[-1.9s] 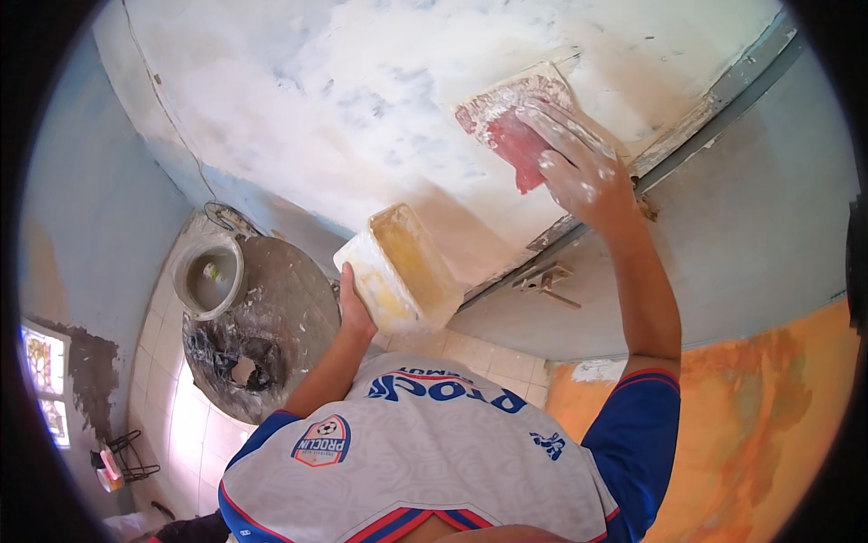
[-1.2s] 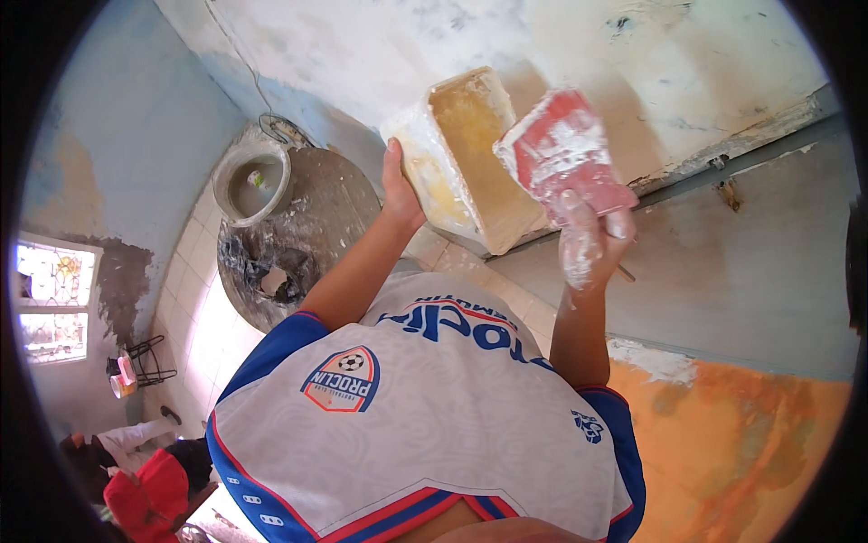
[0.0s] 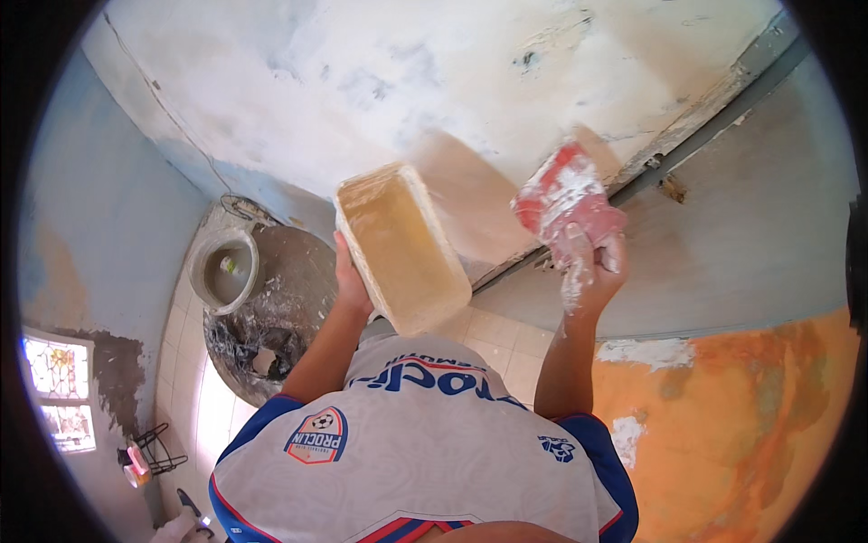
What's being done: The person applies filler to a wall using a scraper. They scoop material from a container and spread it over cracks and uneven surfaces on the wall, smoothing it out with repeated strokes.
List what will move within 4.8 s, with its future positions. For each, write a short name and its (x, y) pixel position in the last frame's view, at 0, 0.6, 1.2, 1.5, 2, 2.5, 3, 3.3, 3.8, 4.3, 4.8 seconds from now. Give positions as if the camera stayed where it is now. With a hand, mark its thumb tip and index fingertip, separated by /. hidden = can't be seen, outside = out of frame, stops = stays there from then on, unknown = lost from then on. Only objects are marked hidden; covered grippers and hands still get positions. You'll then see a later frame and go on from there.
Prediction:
red plastic scraper: (567, 198) (578, 91) (571, 93) (569, 90) (581, 92) (598, 90) (577, 97) (583, 81) (569, 96) (530, 126) (518, 151)
white and yellow plastic filler tub: (401, 248) (403, 259) (389, 279) (383, 287) (381, 289) stops
left hand: (338, 232)/(381, 213) (339, 251)/(374, 235) unknown
right hand: (569, 229)/(575, 225) (549, 126)/(545, 105) (545, 123)/(535, 91) (538, 116)/(538, 88) (552, 125)/(541, 94) (564, 127)/(558, 102) (556, 136)/(540, 98) (561, 130)/(544, 91) (554, 134)/(531, 96) (525, 158)/(505, 125) (520, 179)/(500, 144)

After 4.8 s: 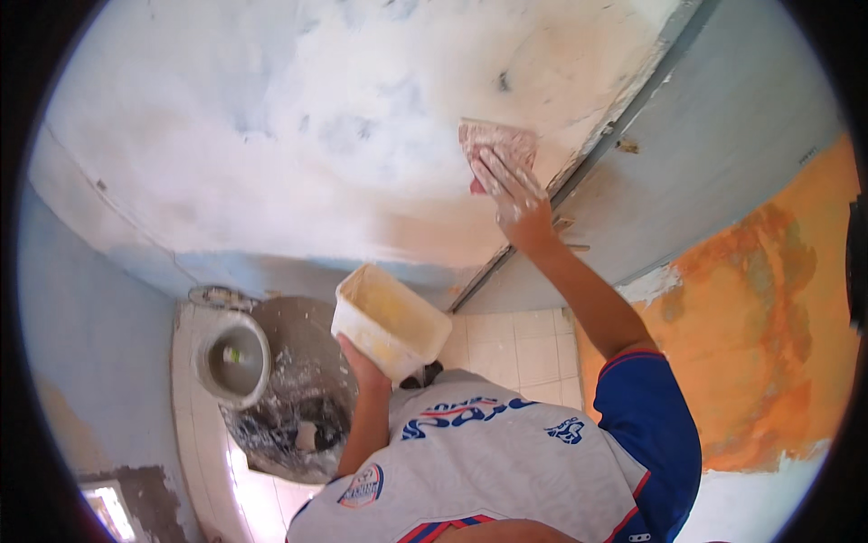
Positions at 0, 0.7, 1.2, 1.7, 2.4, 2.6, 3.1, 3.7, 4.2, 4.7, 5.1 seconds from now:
red plastic scraper: (496, 152) (545, 105) (531, 115) (535, 120) (542, 89) (477, 183) (481, 171) (539, 157) (468, 189) (484, 187) (471, 232)
white and yellow plastic filler tub: (391, 322) (370, 331) (375, 332) (381, 331) (345, 317) (350, 294) (378, 257) (393, 227) (377, 216) (359, 221) (338, 224)
left hand: (336, 339)/(357, 316) (320, 350)/(339, 324) (325, 348)/(344, 321) (326, 349)/(347, 323) (301, 335)/(322, 298) (300, 313)/(321, 273) (320, 280)/(340, 244) (326, 242)/(357, 213) (309, 230)/(332, 201) (292, 256)/(306, 219) (256, 264)/(275, 208)
right hand: (503, 175)/(481, 151) (520, 143)/(514, 109) (521, 148)/(509, 111) (519, 155)/(499, 120) (525, 128)/(509, 98) (488, 193)/(467, 171) (508, 189)/(489, 169) (556, 170)/(560, 147) (495, 195)/(490, 172) (507, 192)/(506, 168) (490, 210)/(467, 183)

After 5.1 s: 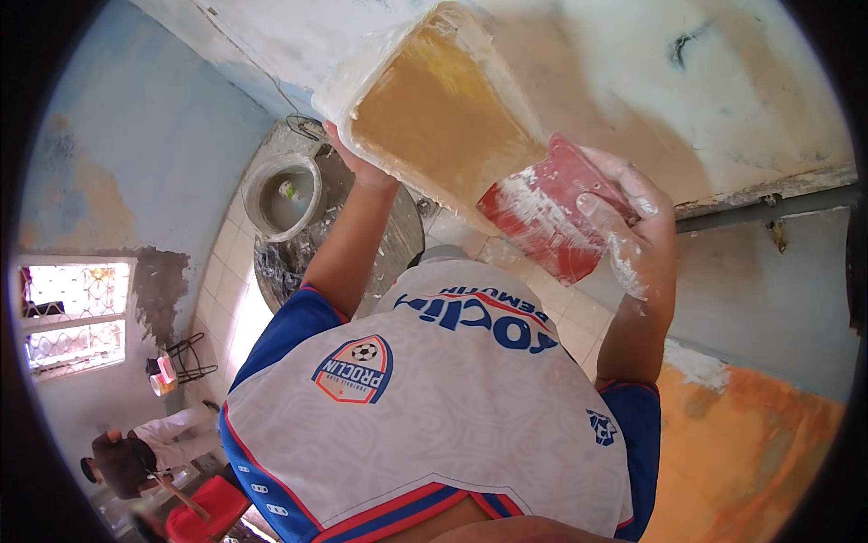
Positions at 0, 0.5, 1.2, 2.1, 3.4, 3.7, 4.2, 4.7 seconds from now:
red plastic scraper: (553, 208) (549, 207) (541, 210) (731, 130) (651, 131) (712, 107) (649, 116) (746, 93)
white and yellow plastic filler tub: (431, 115) (449, 147) (437, 216) (445, 242) (428, 245) (429, 251) (419, 252) (417, 251)
left hand: (323, 121)/(369, 73) (357, 129)/(399, 96) (378, 202)/(398, 186) (387, 223)/(423, 217) (368, 229)/(405, 219) (371, 232)/(408, 223) (356, 240)/(392, 225) (356, 237)/(392, 225)
right hand: (588, 198)/(582, 150) (578, 188)/(566, 148) (565, 209)/(556, 175) (690, 147)/(687, 159) (659, 146)/(653, 139) (689, 130)/(684, 118) (646, 138)/(642, 133) (706, 128)/(707, 117)

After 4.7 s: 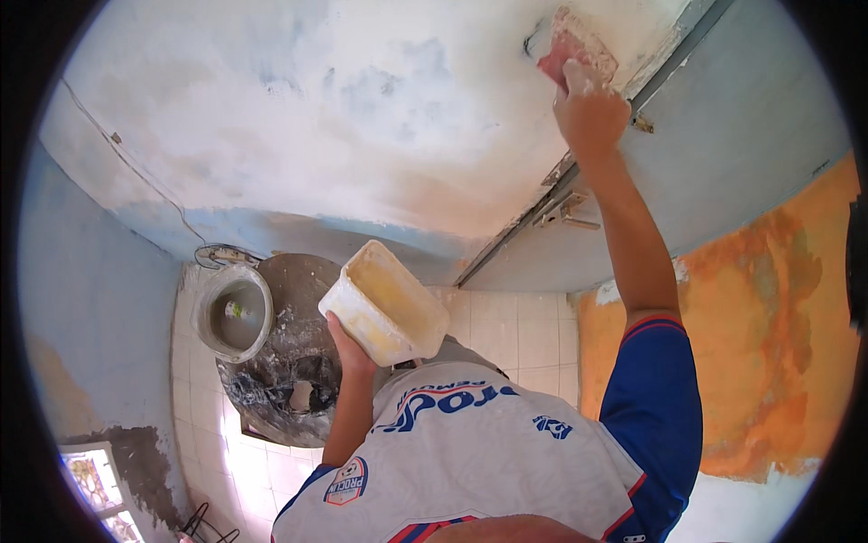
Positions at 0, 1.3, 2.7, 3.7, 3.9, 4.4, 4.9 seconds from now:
red plastic scraper: (576, 53) (546, 78) (530, 92) (579, 49) (511, 91) (486, 118) (481, 99)
right hand: (560, 91)/(558, 84) (545, 102)/(544, 97) (537, 108)/(520, 86) (563, 72)/(549, 47) (518, 95)/(507, 76) (497, 122)/(479, 104) (482, 118)/(478, 88)

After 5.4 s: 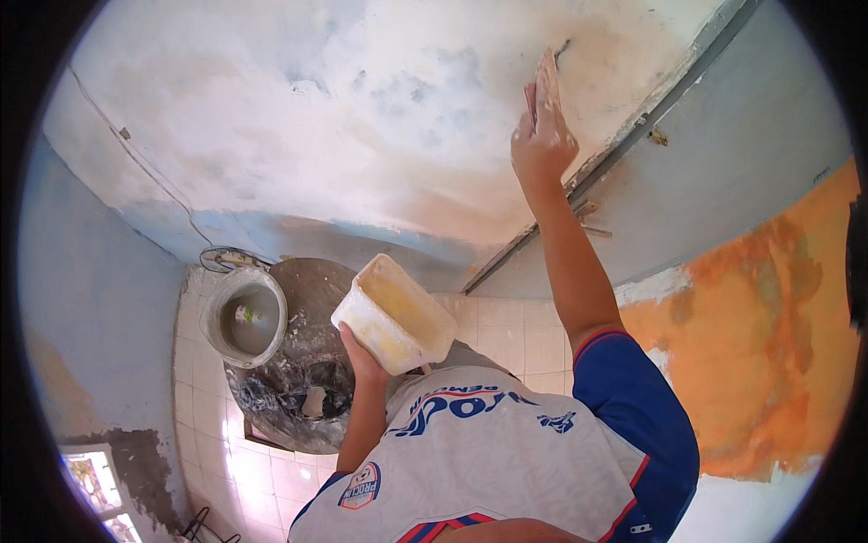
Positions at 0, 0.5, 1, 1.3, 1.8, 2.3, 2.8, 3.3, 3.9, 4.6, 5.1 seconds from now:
red plastic scraper: (544, 90) (516, 91) (495, 100) (516, 91) (509, 201) (510, 251) (523, 232) (488, 248) (477, 224) (543, 182) (602, 95)
white and yellow plastic filler tub: (393, 315) (392, 316) (391, 318) (392, 313) (390, 302) (384, 247) (395, 236) (396, 243) (393, 243) (422, 240) (419, 246)
right hand: (524, 109)/(530, 78) (503, 113)/(508, 76) (493, 119)/(484, 92) (503, 113)/(504, 82) (528, 211)/(529, 181) (538, 264)/(530, 238) (541, 231)/(528, 197) (500, 240)/(478, 200) (493, 202)/(467, 173) (565, 181)/(551, 154) (604, 130)/(606, 108)

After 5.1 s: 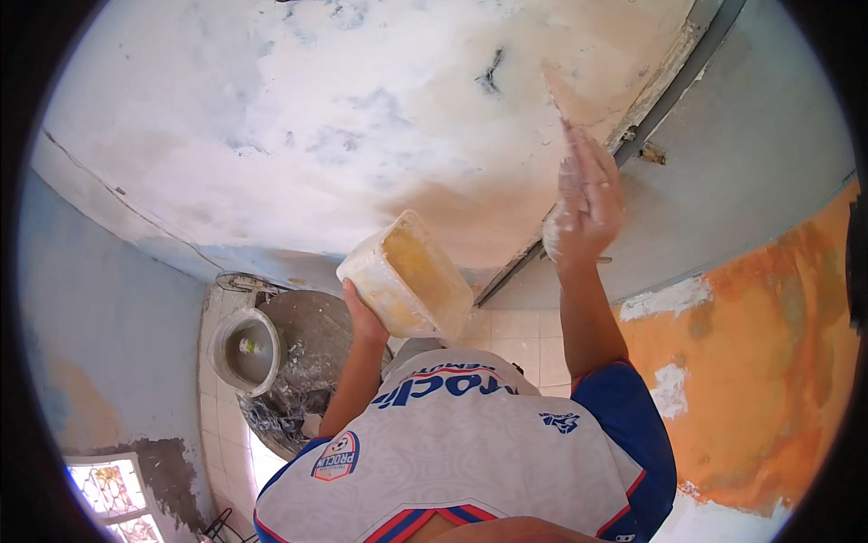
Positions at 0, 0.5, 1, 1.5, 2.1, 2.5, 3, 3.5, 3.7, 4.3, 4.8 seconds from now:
red plastic scraper: (564, 115) (525, 109) (521, 142) (531, 136) (534, 118) (530, 124) (529, 137) (514, 137) (571, 86) (511, 125) (515, 129)
white and yellow plastic filler tub: (395, 286) (395, 290) (396, 292) (397, 300) stops
right hand: (569, 163)/(570, 134) (505, 141)/(487, 124) (509, 175)/(489, 154) (515, 171)/(499, 156) (515, 151)/(498, 136) (518, 156)/(495, 142) (516, 165)/(498, 151) (514, 162)/(491, 145) (551, 121)/(532, 94) (517, 152)/(491, 132) (526, 163)/(499, 141)

